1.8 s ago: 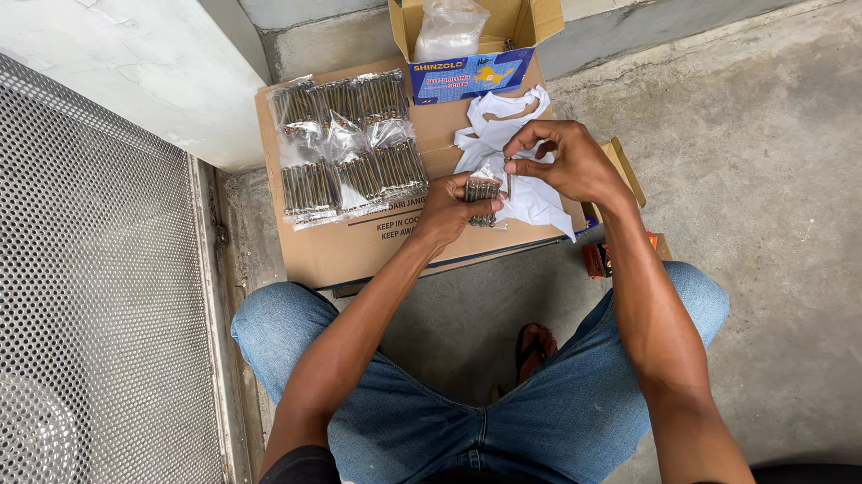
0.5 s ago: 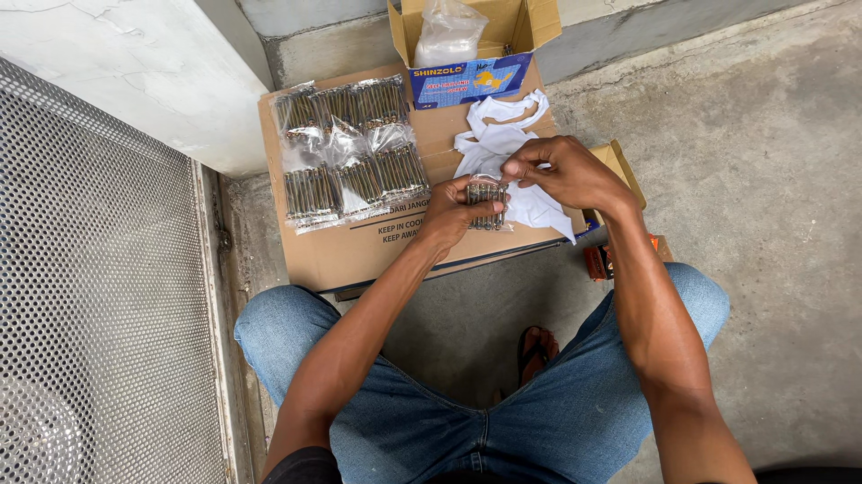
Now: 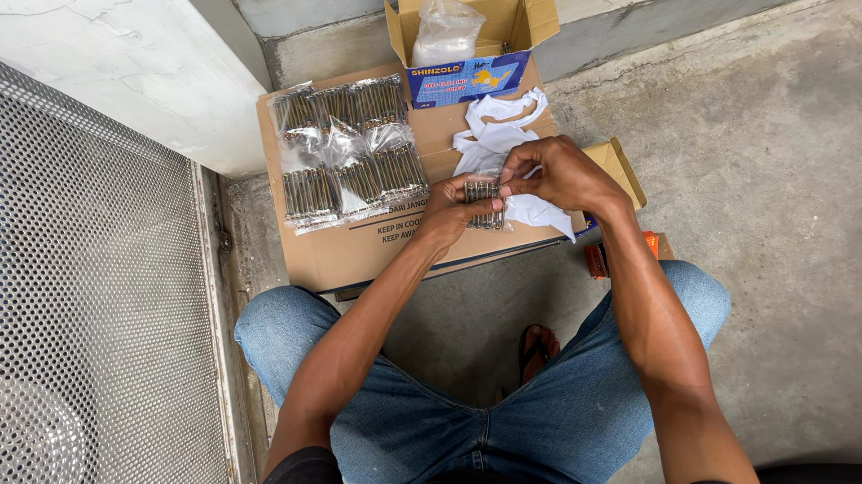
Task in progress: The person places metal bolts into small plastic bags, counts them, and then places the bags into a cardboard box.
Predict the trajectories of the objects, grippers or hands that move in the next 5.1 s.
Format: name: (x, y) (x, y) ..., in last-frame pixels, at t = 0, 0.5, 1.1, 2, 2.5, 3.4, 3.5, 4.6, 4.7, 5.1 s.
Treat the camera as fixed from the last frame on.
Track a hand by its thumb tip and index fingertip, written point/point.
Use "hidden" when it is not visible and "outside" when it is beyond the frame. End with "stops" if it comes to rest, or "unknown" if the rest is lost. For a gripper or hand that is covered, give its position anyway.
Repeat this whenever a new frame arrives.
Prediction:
small plastic bag of bolts: (485, 203) (484, 201) (476, 194) (469, 185) (463, 180) (463, 185) (462, 184) (466, 186) (467, 186) (474, 193)
white cloth rag: (506, 151) (506, 151) (506, 151) (506, 151) (506, 151) (497, 155) (498, 154) (522, 148) (525, 147) (512, 163)
left hand: (504, 213)/(497, 187) (506, 210)/(499, 185) (499, 198)/(489, 172) (491, 187)/(485, 169) (483, 181)/(474, 164) (482, 180)/(472, 164) (482, 181)/(472, 164) (487, 186)/(476, 169) (488, 186)/(477, 169) (496, 195)/(488, 177)
right hand: (504, 202)/(507, 190) (504, 182)/(500, 153) (573, 169)/(574, 171) (566, 195)/(574, 199) (553, 134)/(553, 111) (512, 207)/(491, 194) (517, 207)/(490, 193) (521, 197)/(524, 180) (523, 195)/(525, 186) (523, 183)/(527, 177)

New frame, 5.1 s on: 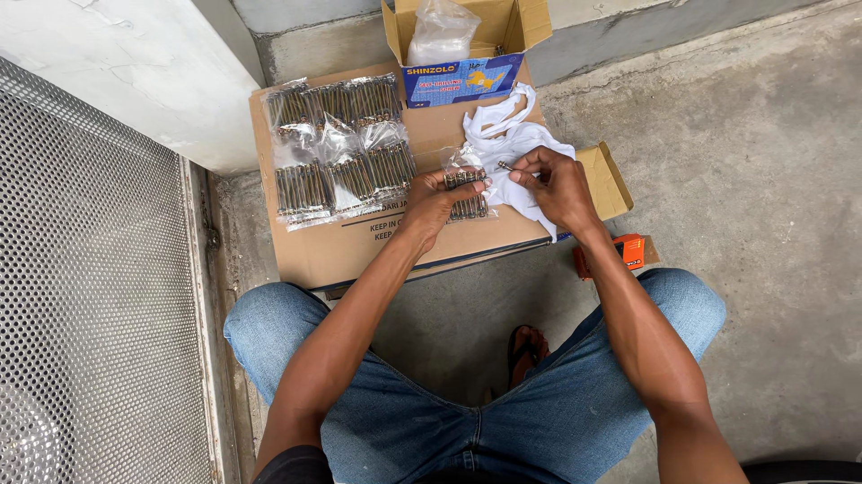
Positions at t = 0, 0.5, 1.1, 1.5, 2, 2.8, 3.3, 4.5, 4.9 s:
small plastic bag of bolts: (466, 191) (470, 196) (482, 213) (486, 218) (484, 218) (483, 209) (482, 210) (486, 199) (488, 204)
metal bolt: (509, 168) (518, 161) (510, 172) (516, 187) (507, 198) (502, 209) hidden hidden hidden
left hand: (487, 193)/(479, 176) (491, 198)/(485, 180) (505, 217)/(501, 198) (510, 226)/(506, 205) (508, 220)/(503, 201) (504, 209)/(496, 191) (501, 209)/(494, 193) (476, 209)/(474, 203) (473, 216)/(474, 205)
right hand: (513, 182)/(518, 176) (518, 176)/(515, 164) (522, 167)/(515, 162) (519, 177)/(521, 167) (502, 182)/(504, 177) (502, 194)/(504, 190) (497, 197)/(502, 196) (560, 179)/(561, 176) (552, 188)/(556, 187)

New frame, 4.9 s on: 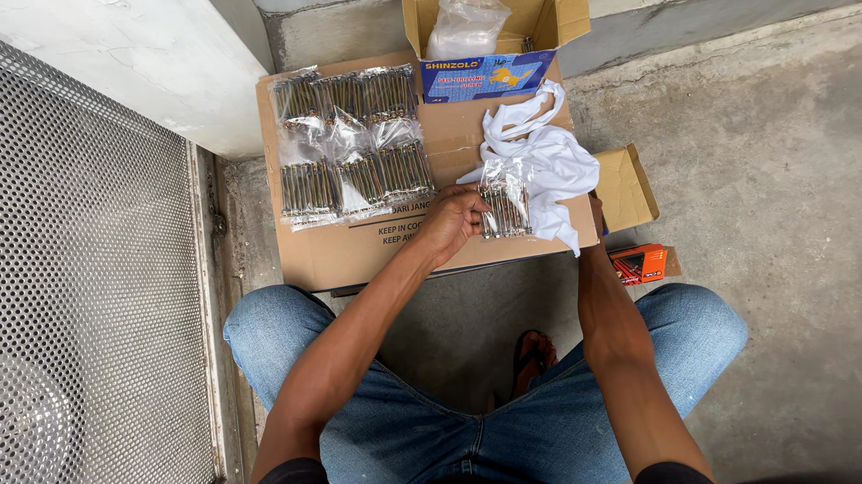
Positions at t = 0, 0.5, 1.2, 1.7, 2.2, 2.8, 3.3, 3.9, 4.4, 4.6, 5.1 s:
small plastic bag of bolts: (504, 203) (507, 205) (496, 198) (489, 187) (490, 184) (492, 186) (492, 188) (493, 197) (500, 208) stops
metal bolt: hidden hidden hidden hidden hidden hidden (533, 158) (534, 155) (550, 161) (548, 163) (534, 190)
white cloth rag: (544, 163) (544, 163) (544, 163) (533, 139) (540, 139) (542, 139) (523, 151) stops
left hand: (488, 215)/(489, 203) (503, 219)/(509, 200) (515, 213)/(511, 184) (512, 199)/(503, 173) (505, 199)/(495, 173) (510, 199)/(498, 174) (511, 199)/(500, 173) (517, 205)/(508, 178) (525, 219)/(518, 194) stops
right hand: (572, 185)/(577, 183) (577, 181)/(586, 184) (546, 177)/(530, 154) (527, 179)/(522, 179) (525, 188)/(507, 182) (530, 182)/(509, 177) (554, 153)/(548, 150) (549, 170)/(547, 166) (564, 149)/(564, 140) (566, 149)/(562, 147) (531, 181)/(535, 169)

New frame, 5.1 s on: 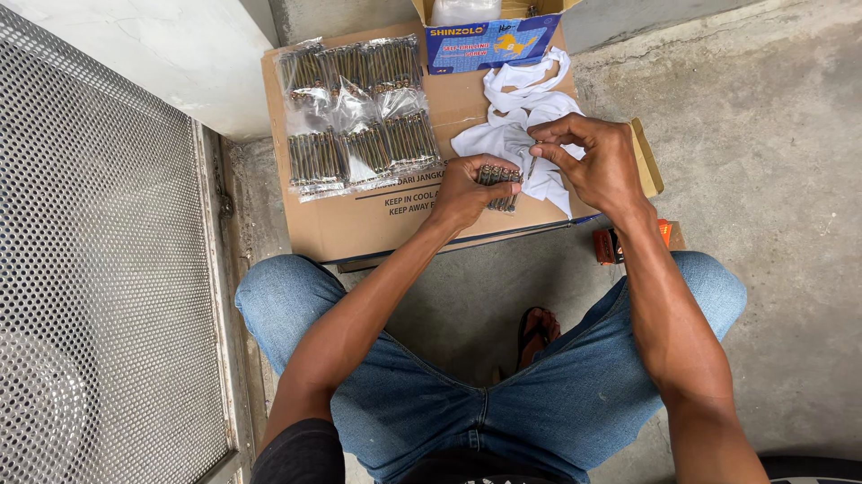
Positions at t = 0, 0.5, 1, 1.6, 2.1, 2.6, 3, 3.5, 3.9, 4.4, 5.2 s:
small plastic bag of bolts: (501, 187) (499, 185) (502, 182) (503, 180) (502, 179) (504, 177) (504, 175) (503, 174) (503, 175) (426, 201) (337, 228)
left hand: (524, 197)/(519, 173) (521, 193)/(514, 168) (524, 188)/(516, 163) (525, 175)/(519, 158) (522, 171)/(517, 155) (526, 171)/(521, 159) (522, 169)/(517, 155) (517, 164)/(512, 152) (508, 160)/(506, 153) (421, 192)/(416, 189) (313, 225)/(308, 221)
right hand: (531, 155)/(534, 142) (523, 157)/(525, 161) (519, 170)/(527, 138) (526, 173)/(531, 129) (524, 170)/(531, 125) (528, 165)/(544, 139) (523, 161)/(547, 139) (521, 163)/(525, 157) (520, 157)/(525, 151) (442, 194)/(448, 189) (338, 218)/(343, 208)

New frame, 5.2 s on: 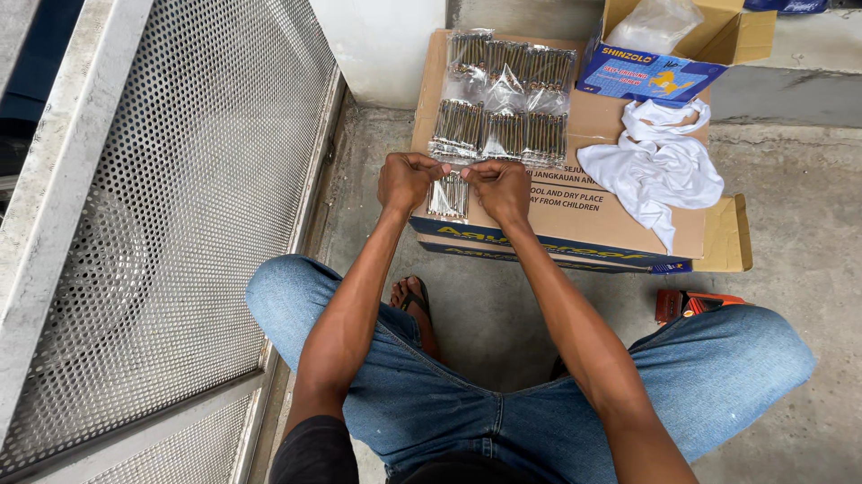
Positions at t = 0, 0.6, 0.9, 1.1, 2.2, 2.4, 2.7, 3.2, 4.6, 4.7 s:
empty small clear plastic bag: hidden hidden hidden hidden (663, 14) (661, 14) (655, 15) (664, 3) (678, 16) (685, 13)
left hand: (446, 179)/(441, 175) (448, 182)/(438, 174) (449, 169)/(420, 154) (480, 154)/(467, 156) (599, 200)/(589, 205) (597, 201)/(594, 207) stops
right hand: (465, 182)/(471, 175) (470, 176)/(476, 175) (476, 189)/(483, 190) (491, 197)/(492, 198) (669, 39)/(672, 42) (676, 36)/(666, 31) (673, 30)/(662, 38) (701, 16)/(682, 28) (696, 9)/(693, 3) outside

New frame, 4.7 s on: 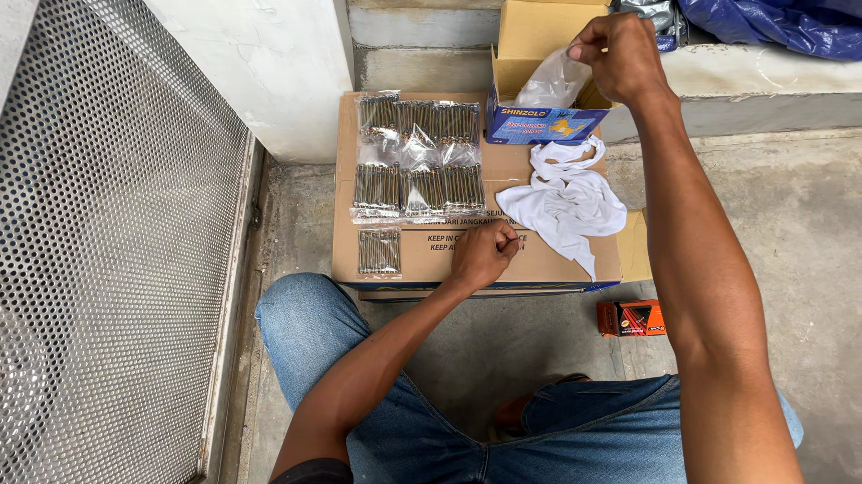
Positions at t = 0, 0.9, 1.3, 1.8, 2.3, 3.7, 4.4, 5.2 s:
empty small clear plastic bag: (559, 74) (561, 209) (524, 229) (536, 239) (529, 230) (528, 242) stops
left hand: (522, 251)/(516, 251) (544, 229)/(545, 218) (529, 223)/(523, 214) (525, 225)/(522, 219) (527, 226)/(524, 222) (533, 222)/(531, 222) stops
right hand: (573, 60)/(573, 58) (586, 209)/(583, 199) (615, 199)/(613, 195) (605, 251)/(601, 247) (594, 259)/(590, 259) (632, 224)/(643, 222) (571, 225)/(559, 197) (574, 224)/(564, 215)

